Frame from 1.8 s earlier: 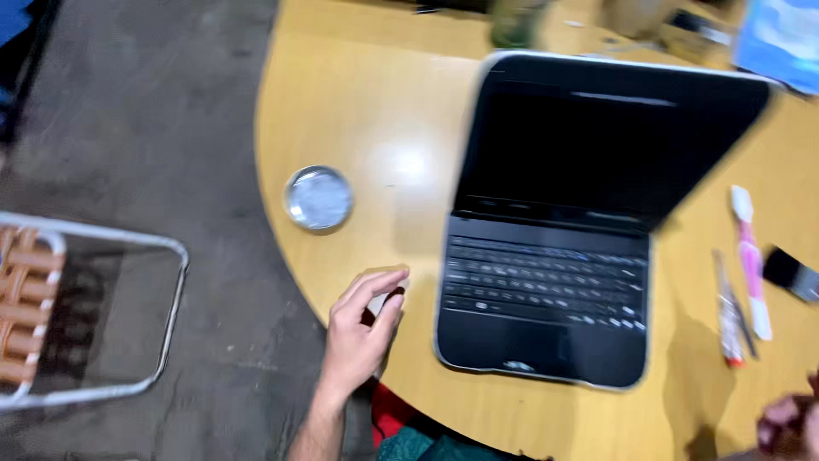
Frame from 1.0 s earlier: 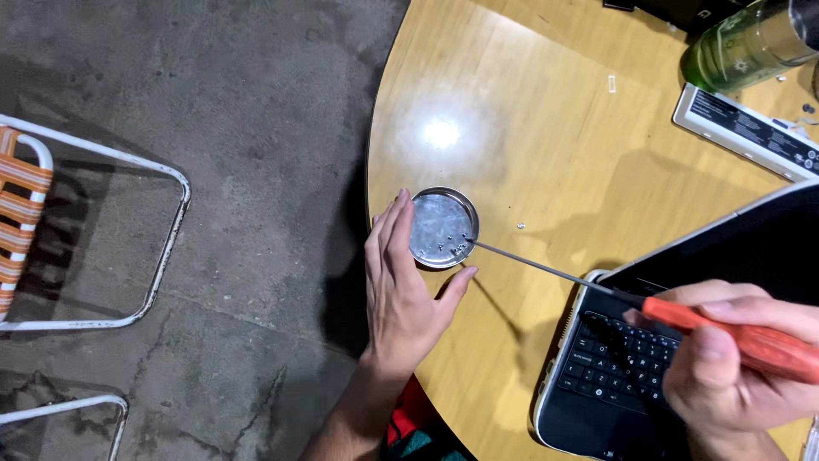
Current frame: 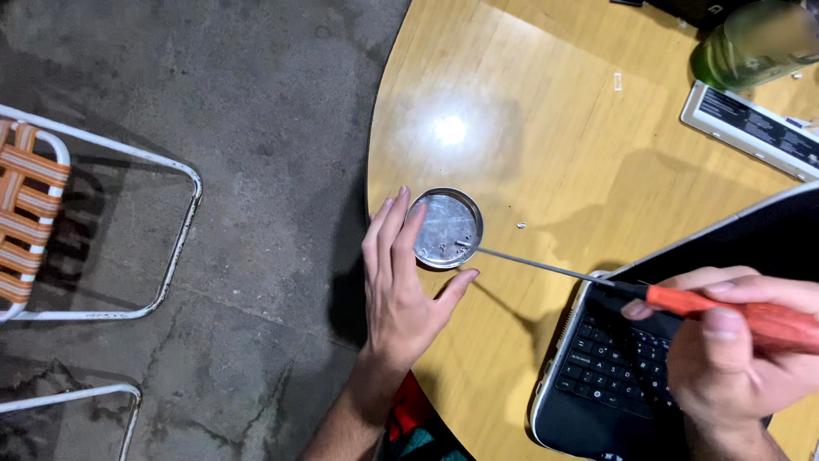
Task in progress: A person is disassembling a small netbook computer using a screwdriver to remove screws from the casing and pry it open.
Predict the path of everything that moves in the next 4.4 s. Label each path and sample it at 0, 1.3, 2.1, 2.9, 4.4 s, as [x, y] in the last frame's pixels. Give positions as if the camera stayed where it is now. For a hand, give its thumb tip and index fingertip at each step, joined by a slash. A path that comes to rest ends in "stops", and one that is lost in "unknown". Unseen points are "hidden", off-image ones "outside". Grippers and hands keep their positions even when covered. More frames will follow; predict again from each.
orange-handled screwdriver: [655, 296] outside outside outside outside
left hand: [477, 264]/[419, 208] outside outside [595, 320]/[606, 275] outside
right hand: [717, 310]/[720, 293] outside outside [676, 436]/[677, 412] [645, 403]/[672, 404]

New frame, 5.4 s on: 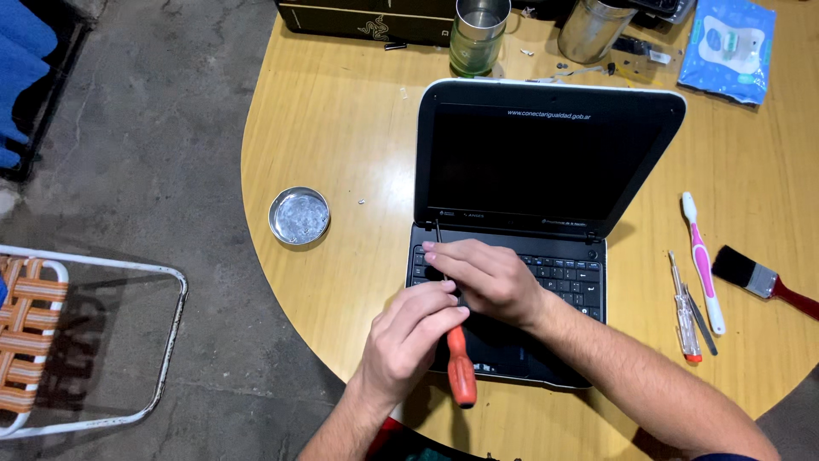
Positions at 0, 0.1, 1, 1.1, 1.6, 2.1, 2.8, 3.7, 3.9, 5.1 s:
orange-handled screwdriver: [453, 327] [453, 326] [438, 303] [437, 300] [435, 279] [430, 279] [426, 282] [391, 264] [379, 188] [504, 182]
left hand: [448, 317]/[461, 310] [449, 313]/[463, 308] [438, 294]/[456, 264] [433, 261]/[426, 215] [447, 208]/[440, 182] [449, 211]/[443, 184] [449, 208]/[444, 182] [344, 265]/[346, 244] [324, 232]/[268, 197] [374, 253]/[349, 222]
right hand: [454, 267]/[430, 259] [451, 271]/[431, 257] [441, 393]/[434, 393] [425, 369]/[432, 385] [411, 320]/[431, 353] [401, 337]/[424, 345] [409, 341]/[418, 347] [331, 273]/[335, 272] [328, 197]/[329, 204] [464, 189]/[449, 207]

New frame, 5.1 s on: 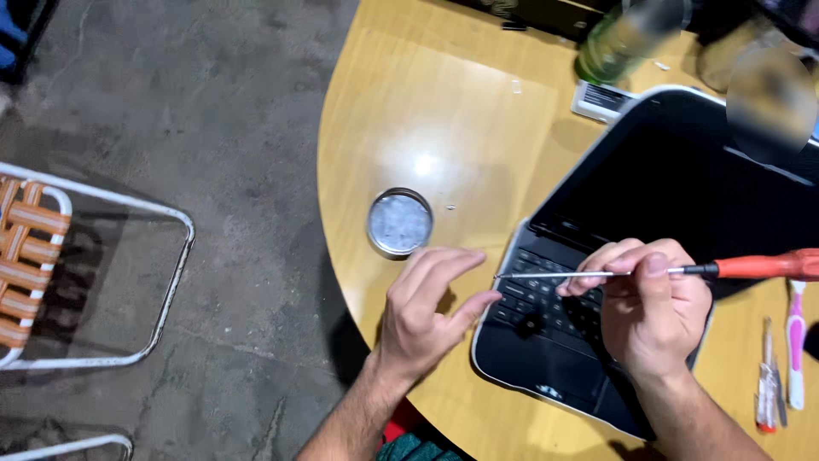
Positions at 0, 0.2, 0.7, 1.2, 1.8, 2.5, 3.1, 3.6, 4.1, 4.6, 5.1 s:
orange-handled screwdriver: [717, 269] [805, 337] outside outside [806, 452] outside outside outside outside [795, 447] outside
black and white netbook: [627, 256] [627, 256] [627, 256] [627, 256] [627, 256] [627, 256] [627, 256] [627, 256] [624, 269] [629, 271] [636, 273]
left hand: [502, 298]/[480, 258] [559, 328]/[547, 309] [651, 386]/[645, 379] [712, 411]/[726, 353] [673, 387]/[687, 358] outside outside outside outside outside outside
right hand: [651, 261]/[614, 270] [719, 316]/[672, 319] outside/[773, 409] outside/[796, 443] [756, 391]/[748, 369] [737, 382]/[755, 377] outside outside outside outside outside

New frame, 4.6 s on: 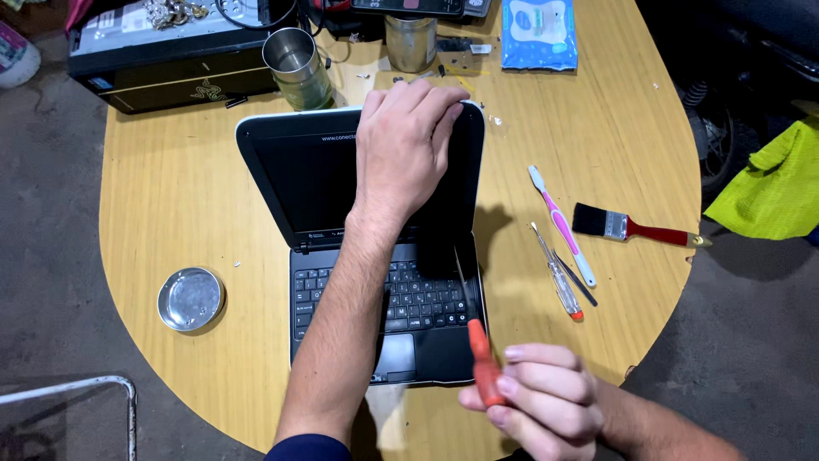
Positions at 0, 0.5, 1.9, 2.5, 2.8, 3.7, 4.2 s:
orange-handled screwdriver: [475, 328] [479, 326] [489, 324] [470, 323] [519, 342] [469, 260] [349, 322]
black and white netbook: [381, 243] [382, 243] [381, 245] [379, 245] [377, 252] [382, 258] [368, 279]
left hand: [457, 105]/[461, 99] [456, 106]/[461, 100] [459, 105]/[462, 103] [457, 106]/[462, 105] [457, 117]/[454, 101] [337, 332]/[302, 293] [377, 368]/[368, 335]
right hand: [468, 384]/[501, 409] [503, 423]/[500, 411] [483, 378]/[524, 408] [490, 390]/[489, 395] [556, 392]/[590, 403] [484, 270]/[486, 269] [326, 163]/[334, 149]

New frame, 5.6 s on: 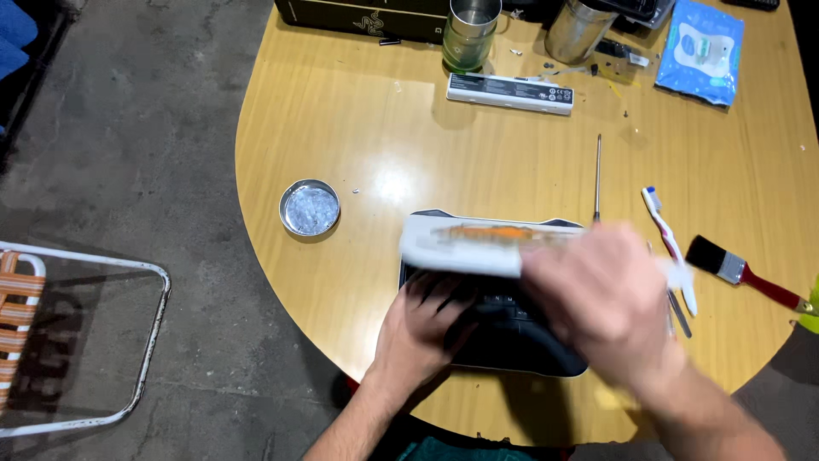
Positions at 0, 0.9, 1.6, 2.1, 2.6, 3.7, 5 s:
orange-handled screwdriver: [596, 215] [596, 215] [623, 236] [452, 257] [340, 181] [371, 172] [613, 287]
black and white netbook: [496, 284] [505, 229] stops
left hand: [474, 321]/[474, 291] [477, 321]/[477, 290] [457, 322]/[462, 300] [344, 239]/[260, 190] [340, 234]/[267, 185] [328, 221]/[292, 199] [442, 280]/[438, 276]
right hand: [533, 267]/[530, 265] [536, 95]/[549, 67] [635, 248]/[627, 252] [521, 274]/[513, 258] [389, 192]/[408, 181] [419, 173]/[436, 161] [661, 283]/[672, 273]

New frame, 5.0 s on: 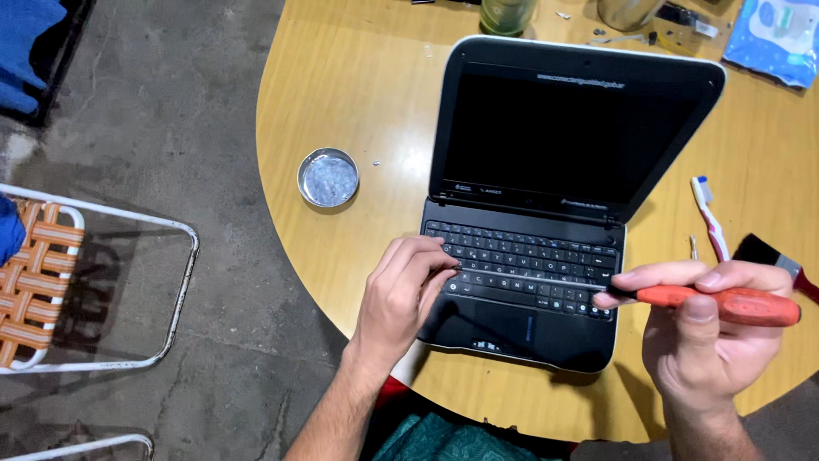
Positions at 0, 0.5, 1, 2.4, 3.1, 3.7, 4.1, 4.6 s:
orange-handled screwdriver: [640, 295] [642, 319] [614, 310] [631, 194] [560, 161] [530, 158] [511, 177] [687, 151]
black and white netbook: [531, 214] [531, 214] [531, 214] [531, 214] [530, 207] [520, 204] [514, 198] [501, 185]
left hand: [454, 268]/[450, 263] [473, 280]/[469, 275] [474, 286]/[473, 283] [446, 95]/[442, 66] [450, 100]/[463, 83] [490, 74]/[489, 71] [485, 67]/[492, 27] [461, 88]/[439, 39]
right hand: [695, 293]/[711, 282] [608, 322]/[632, 301] [526, 295]/[518, 286] [555, 146]/[526, 129] [503, 114]/[485, 100] [465, 115]/[468, 86] [471, 148]/[473, 111] [618, 116]/[649, 98]

